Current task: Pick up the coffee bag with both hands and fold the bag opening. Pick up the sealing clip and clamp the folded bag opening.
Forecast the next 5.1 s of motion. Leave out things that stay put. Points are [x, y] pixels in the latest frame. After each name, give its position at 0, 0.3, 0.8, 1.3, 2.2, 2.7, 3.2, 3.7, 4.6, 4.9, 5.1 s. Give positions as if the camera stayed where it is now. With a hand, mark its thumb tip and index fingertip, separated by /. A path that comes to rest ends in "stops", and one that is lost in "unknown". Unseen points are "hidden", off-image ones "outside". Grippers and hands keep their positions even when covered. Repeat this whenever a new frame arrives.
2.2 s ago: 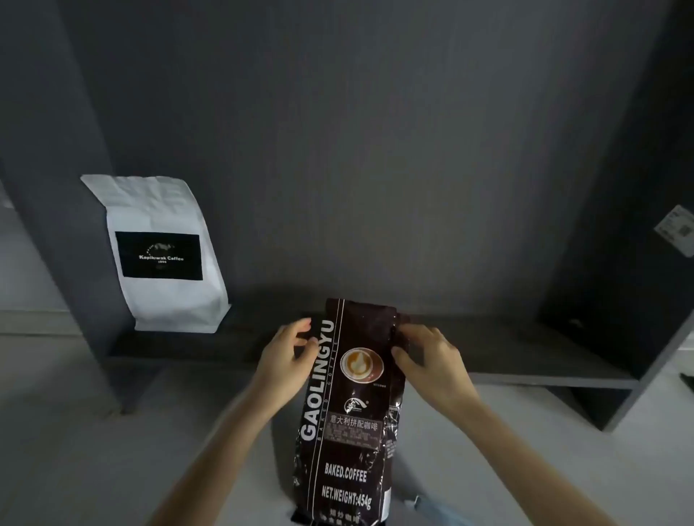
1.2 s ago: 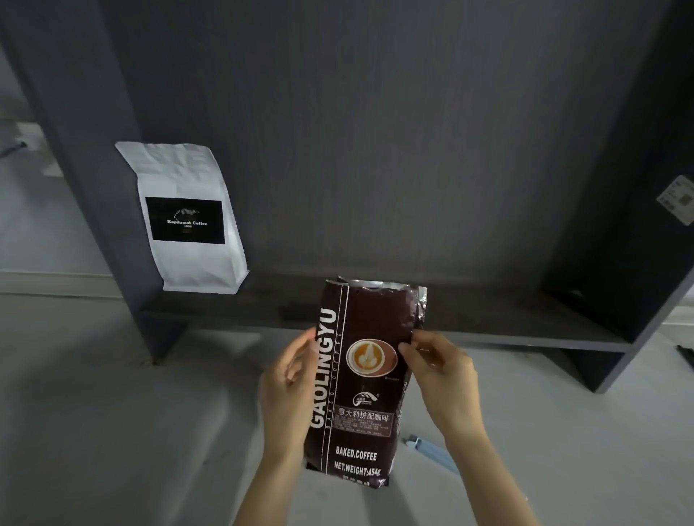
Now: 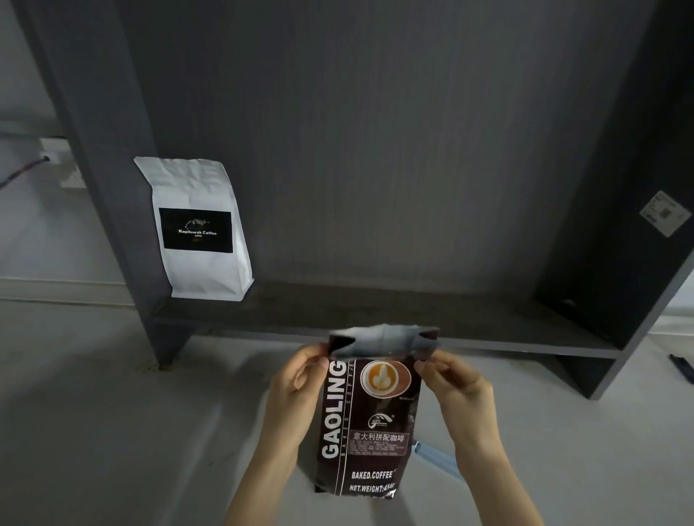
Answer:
brown coffee bag: [373, 418] [366, 427] [365, 422] [365, 421] [370, 431] [370, 431] [372, 432] [378, 436] [376, 451] stops
light blue sealing clip: [445, 461] [445, 461] [445, 461] [445, 461] [445, 461] [445, 461] [449, 465] [459, 385] [404, 395] stops
left hand: [328, 356]/[339, 349] [317, 363]/[336, 357] [330, 362]/[336, 334] [341, 388]/[344, 367] [343, 391]/[350, 379] [343, 388]/[349, 379] [344, 391]/[351, 381] [356, 389]/[361, 376] [363, 366]/[372, 359] [361, 357]/[373, 360] [360, 358]/[377, 363]
right hand: [417, 364]/[414, 355] [423, 362]/[407, 359] [412, 375]/[406, 348] [398, 397]/[397, 374] [404, 399]/[403, 382] [438, 453]/[439, 425] [447, 465]/[438, 448] [456, 389]/[452, 368] [399, 404]/[389, 369] [396, 405]/[384, 368] [397, 405]/[384, 370]

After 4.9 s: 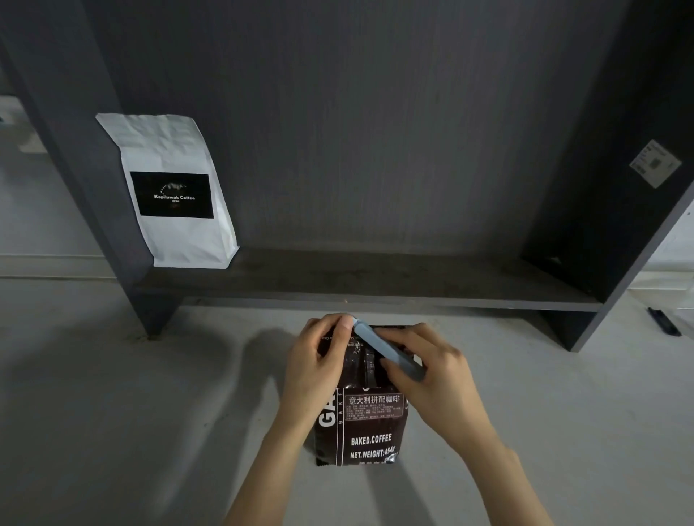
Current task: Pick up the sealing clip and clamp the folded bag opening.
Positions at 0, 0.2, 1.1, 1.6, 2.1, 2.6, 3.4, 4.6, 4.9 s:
brown coffee bag: [363, 402] [364, 402] [357, 392] [355, 390] [364, 395] stops
light blue sealing clip: [387, 349] [385, 350] [388, 342] [408, 323] [372, 343] [358, 343] stops
left hand: [347, 316]/[360, 318] [346, 316]/[364, 321] [332, 315]/[343, 308] [328, 350]/[334, 331] [340, 351]/[345, 335] [341, 349]/[346, 339] [342, 351]/[350, 337] [328, 335]/[335, 331] [327, 338]/[335, 330]
right hand: [383, 360]/[371, 325] [383, 360]/[370, 326] [436, 360]/[430, 357] [447, 340]/[446, 334] [415, 341]/[412, 326] [398, 340]/[398, 318] [402, 342]/[402, 324] stops

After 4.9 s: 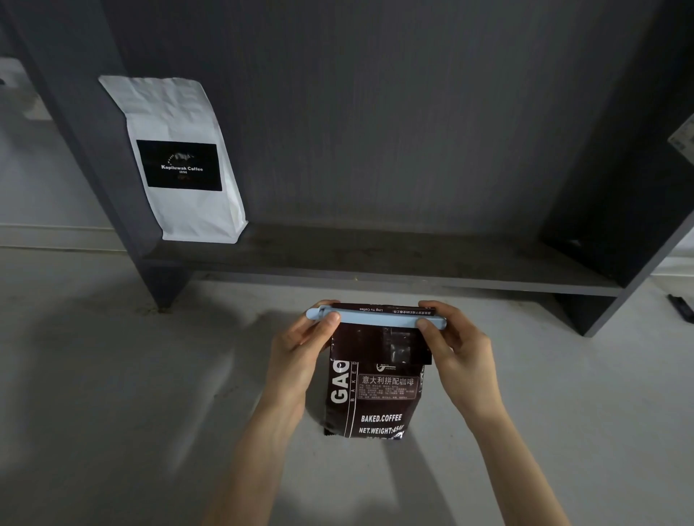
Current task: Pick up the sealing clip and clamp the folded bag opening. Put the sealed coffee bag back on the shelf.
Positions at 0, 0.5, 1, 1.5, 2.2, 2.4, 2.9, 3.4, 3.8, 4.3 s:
brown coffee bag: [375, 374] [375, 375] [374, 376] [373, 375] [371, 366] [368, 362] [368, 360] [325, 292] [290, 203] [285, 195]
light blue sealing clip: [376, 318] [375, 319] [373, 319] [373, 320] [369, 306] [365, 300] [363, 297] [317, 226] [282, 137] [279, 137]
left hand: [338, 315]/[346, 307] [335, 322]/[346, 310] [336, 322]/[345, 313] [333, 319]/[341, 310] [342, 351]/[333, 306] [343, 369]/[332, 326] [338, 377]/[342, 344] [296, 305]/[298, 272] [258, 202]/[258, 177] [255, 187]/[254, 178]
right hand: [418, 320]/[418, 306] [417, 320]/[417, 306] [415, 318]/[417, 307] [415, 319]/[417, 308] [406, 351]/[408, 324] [402, 366]/[400, 345] [399, 382]/[395, 351] [359, 307]/[350, 283] [319, 215]/[316, 195] [307, 206]/[309, 189]

